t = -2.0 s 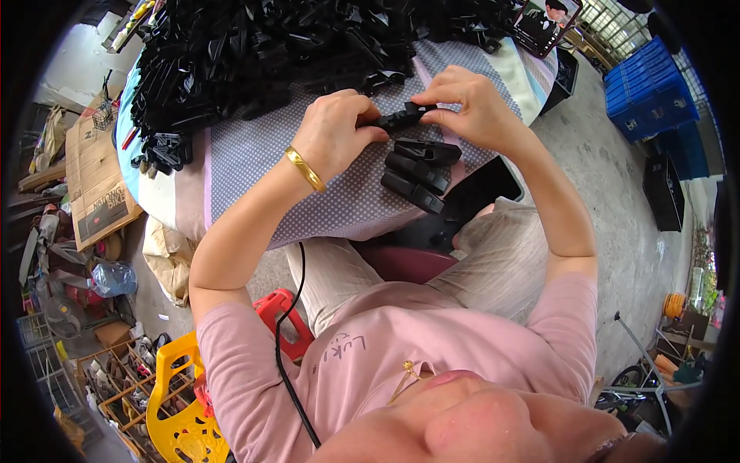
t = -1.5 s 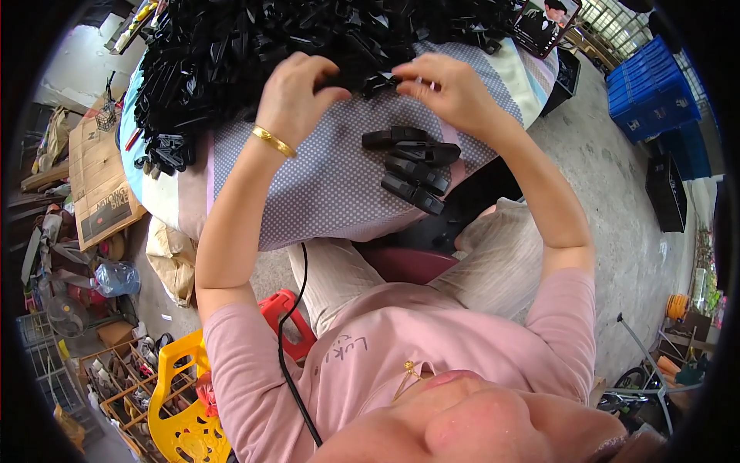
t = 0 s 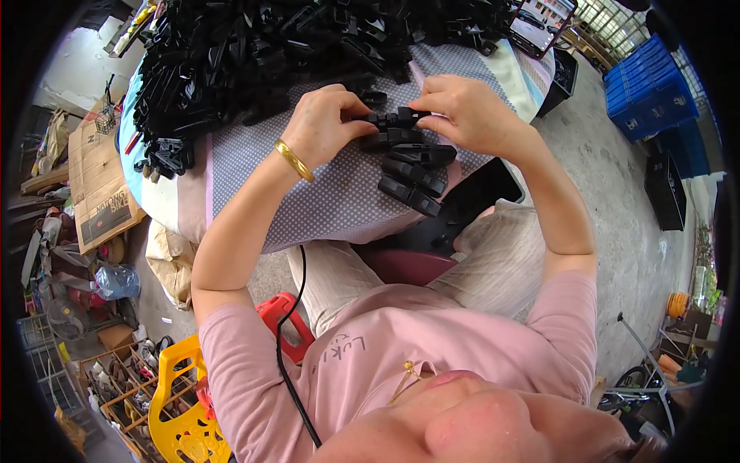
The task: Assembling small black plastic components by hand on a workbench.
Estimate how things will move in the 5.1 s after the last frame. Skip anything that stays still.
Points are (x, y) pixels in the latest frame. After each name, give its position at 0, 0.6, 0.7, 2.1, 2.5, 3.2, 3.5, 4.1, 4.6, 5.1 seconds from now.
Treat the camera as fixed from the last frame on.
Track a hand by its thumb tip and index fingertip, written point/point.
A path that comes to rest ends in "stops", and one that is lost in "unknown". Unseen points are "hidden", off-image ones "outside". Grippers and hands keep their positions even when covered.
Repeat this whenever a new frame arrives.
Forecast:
black plastic clip: (379, 120) (396, 158) stops
black plastic clip: hidden hidden hidden (381, 106) (398, 121) (400, 142) stops
black plastic clip: hidden hidden hidden hidden hidden (343, 80) (354, 102) (368, 104) (385, 116) (380, 117)
small black plastic cap: hidden hidden hidden hidden hidden (416, 78) (434, 93) (405, 115) (414, 88) (411, 103)
left hand: (367, 128)/(362, 114) (366, 120)/(361, 107) (358, 110)/(354, 95) (367, 115)/(361, 103) (374, 128)/(372, 111) (336, 86)/(336, 77) (348, 106)/(347, 97) (354, 111)/(355, 99) (368, 124)/(376, 113) (366, 125)/(359, 110)
right hand: (421, 122)/(413, 105) (392, 120)/(379, 103) (386, 112)/(374, 93) (408, 107)/(402, 89) (396, 109)/(390, 96) (411, 86)/(409, 63) (432, 98)/(428, 79) (412, 116)/(405, 103) (411, 104)/(409, 87) (418, 114)/(417, 97)

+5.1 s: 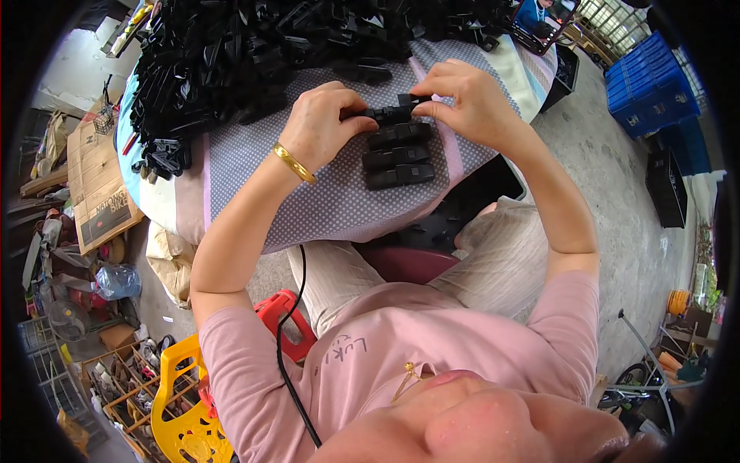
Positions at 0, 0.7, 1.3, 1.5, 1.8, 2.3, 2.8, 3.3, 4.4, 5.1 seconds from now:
black plastic clip: (380, 115) (380, 117) (398, 128) stops
black plastic clip: (363, 73) (363, 73) (367, 73) (371, 77) (372, 88) (378, 101) (390, 102) (410, 163) stops
black plastic clip: hidden hidden hidden hidden hidden hidden hidden hidden (358, 93) (375, 112)
small black plastic cap: (412, 101) (402, 114) hidden hidden hidden hidden hidden hidden hidden hidden
small black plastic cap: hidden hidden hidden (397, 47) (414, 50) (413, 89) (406, 100) hidden hidden hidden
left hand: (366, 123)/(359, 107) (374, 125)/(368, 112) (361, 89)/(362, 59) (362, 91)/(365, 67) (359, 91)/(359, 78) (373, 112)/(376, 94) (377, 110)/(376, 93) (256, 107)/(230, 77) (344, 100)/(342, 86) (372, 124)/(370, 107)
right hand: (419, 111)/(418, 94) (406, 119)/(402, 100) (393, 61)/(388, 37) (400, 56)/(400, 39) (410, 63)/(407, 47) (423, 97)/(414, 77) (406, 104)/(395, 87) (380, 79)/(366, 54) (408, 77)/(400, 64) (405, 79)/(395, 61)

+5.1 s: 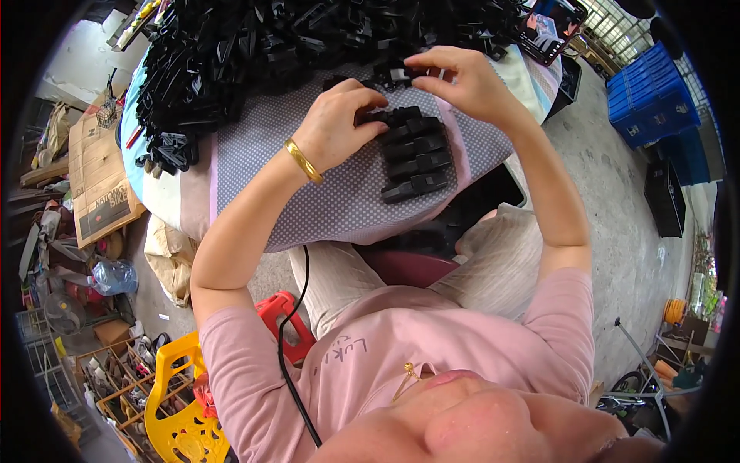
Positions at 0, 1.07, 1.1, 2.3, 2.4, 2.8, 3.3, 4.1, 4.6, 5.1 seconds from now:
black plastic clip: (386, 116) (412, 131) (411, 132) (422, 155) stops
black plastic clip: hidden hidden hidden (354, 78) (383, 110) (390, 117) (398, 119) (396, 139) stops
black plastic clip: hidden hidden hidden hidden hidden hidden hidden (352, 89) (398, 110) (389, 110)
small black plastic cap: hidden hidden hidden (412, 113) (420, 107) (423, 97) (411, 114) hidden hidden hidden
small black plastic cap: hidden hidden hidden hidden hidden hidden hidden (410, 101) (438, 90) (423, 98)
left hand: (382, 127)/(381, 111) (385, 128)/(379, 115) (388, 135)/(382, 122) (331, 90)/(329, 75) (353, 114)/(360, 100) (375, 124)/(375, 108) (382, 127)/(377, 112) (341, 72)/(345, 54) (372, 99)/(374, 90) (375, 115)/(375, 102)
right hand: (416, 85)/(408, 67) (413, 117)/(408, 106) (413, 121)/(409, 113) (419, 116)/(406, 102) (424, 109)/(414, 95) (431, 111)/(427, 91) (409, 120)/(405, 105) (405, 111)/(392, 91) (437, 107)/(435, 85) (427, 109)/(418, 88)

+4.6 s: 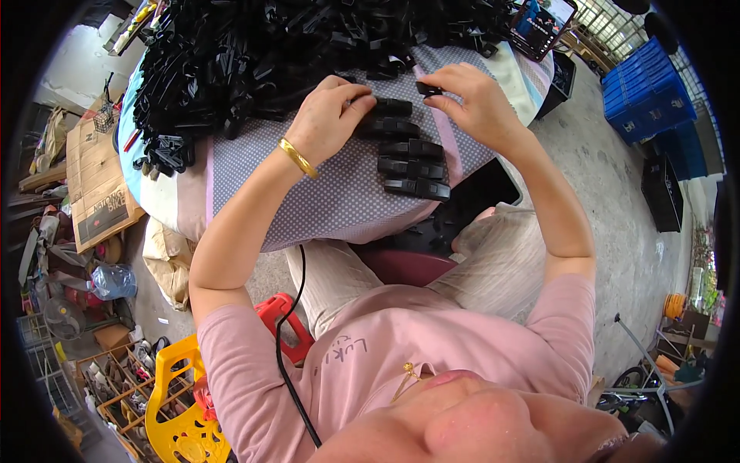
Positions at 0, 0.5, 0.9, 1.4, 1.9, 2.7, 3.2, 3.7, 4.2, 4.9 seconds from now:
black plastic clip: (387, 127) (387, 127) (387, 127) (387, 127) (387, 127) (387, 127) (387, 127) (387, 127) (387, 127) (377, 152)
black plastic clip: (385, 106) (377, 107) (383, 121) (389, 130) (389, 130) (389, 130) (389, 130) (389, 130) (389, 130) (391, 136)
black plastic clip: hidden hidden hidden (331, 81) (320, 81) (383, 117) (379, 114) (381, 116) (388, 116) (392, 121)
small black plastic cap: (428, 88) (413, 96) hidden hidden hidden hidden hidden hidden hidden hidden
small black plastic cap: hidden hidden hidden (380, 81) (390, 110) (429, 90) (413, 111) (418, 109) (407, 113) hidden
left hand: (362, 98)/(364, 90) (366, 114)/(366, 101) (366, 117)/(370, 94) (313, 83)/(319, 69) (326, 88)/(318, 68) (363, 122)/(385, 92) (363, 119)/(367, 103) (368, 123)/(368, 109) (374, 123)/(376, 110) (321, 116)/(312, 88)
right hand: (427, 104)/(424, 83) (417, 107)/(408, 87) (403, 120)/(398, 106) (389, 89)/(385, 74) (401, 115)/(393, 111) (427, 101)/(427, 81) (415, 121)/(411, 102) (421, 120)/(420, 100) (403, 123)/(399, 105) (398, 147)/(387, 108)

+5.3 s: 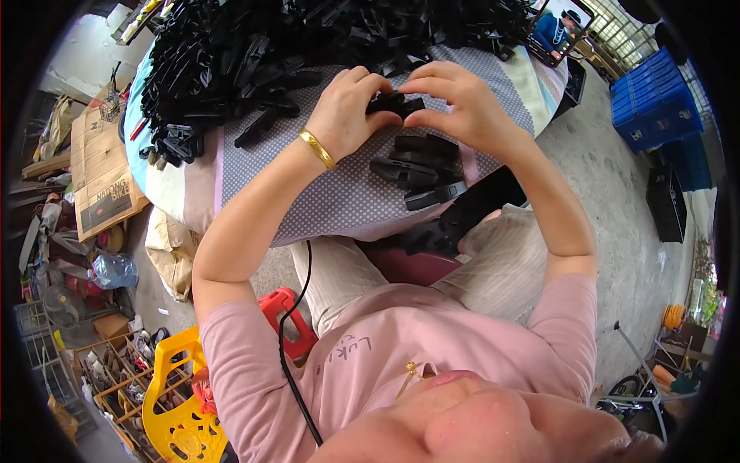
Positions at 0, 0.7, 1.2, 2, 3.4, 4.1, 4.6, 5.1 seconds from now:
black plastic clip: (385, 104) (388, 119) (399, 111) (400, 110) (429, 135) stops
black plastic clip: hidden hidden hidden hidden hidden (364, 73) (391, 96) (399, 107)
small black plastic cap: (413, 106) (454, 97) (454, 105) (418, 108) hidden hidden hidden hidden
small black plastic cap: hidden hidden hidden hidden hidden hidden (426, 101) (454, 120)
left hand: (385, 113)/(384, 87) (389, 120)/(392, 98) (384, 116)/(394, 100) (390, 120)/(388, 107) (380, 98)/(366, 60) (357, 86)/(354, 58) (375, 97)/(386, 86) (376, 107)/(385, 94)
right hand: (411, 120)/(404, 97) (457, 85)/(455, 73) (461, 114)/(447, 96) (417, 118)/(409, 97) (600, 176)/(503, 171) (422, 76)/(416, 56) (430, 113)/(418, 87) (453, 131)/(445, 112)

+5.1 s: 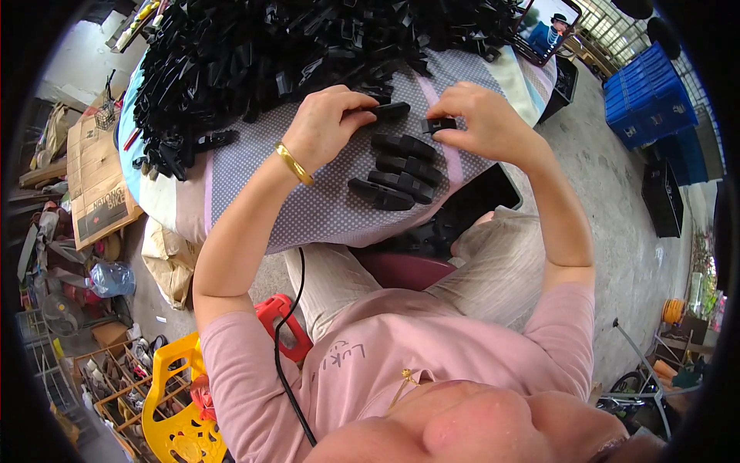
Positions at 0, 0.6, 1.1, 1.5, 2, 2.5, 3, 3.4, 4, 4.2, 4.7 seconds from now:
black plastic clip: (384, 112) (380, 118) (390, 121) (397, 140) stops
black plastic clip: hidden hidden hidden (338, 83) (354, 93) (366, 107) (350, 105) (380, 110) (390, 131) stops
black plastic clip: hidden hidden hidden hidden hidden hidden hidden hidden hidden (343, 67) (366, 90)
small black plastic cap: (439, 124) (413, 109) (406, 119) hidden hidden hidden hidden hidden hidden hidden hidden
small black plastic cap: hidden hidden hidden hidden (412, 91) (421, 112) (412, 116) (412, 105) hidden hidden hidden
small black plastic cap: hidden hidden hidden hidden hidden hidden hidden hidden hidden (394, 80) (434, 100)
left hand: (361, 114)/(370, 100) (368, 125)/(369, 115) (378, 128)/(376, 114) (346, 96)/(343, 78) (347, 107)/(340, 96) (360, 123)/(361, 97) (339, 103)/(348, 80) (368, 115)/(365, 100) (367, 115)/(363, 101) (346, 73)/(338, 59) (352, 92)/(346, 86)
right hand: (439, 135)/(430, 117) (413, 122)/(407, 100) (410, 127)/(400, 107) (393, 115)/(386, 93) (410, 100)/(408, 83) (423, 114)/(420, 101) (415, 127)/(408, 109) (413, 112)/(411, 94) (396, 123)/(391, 105) (394, 91)/(389, 69) (434, 107)/(428, 87)

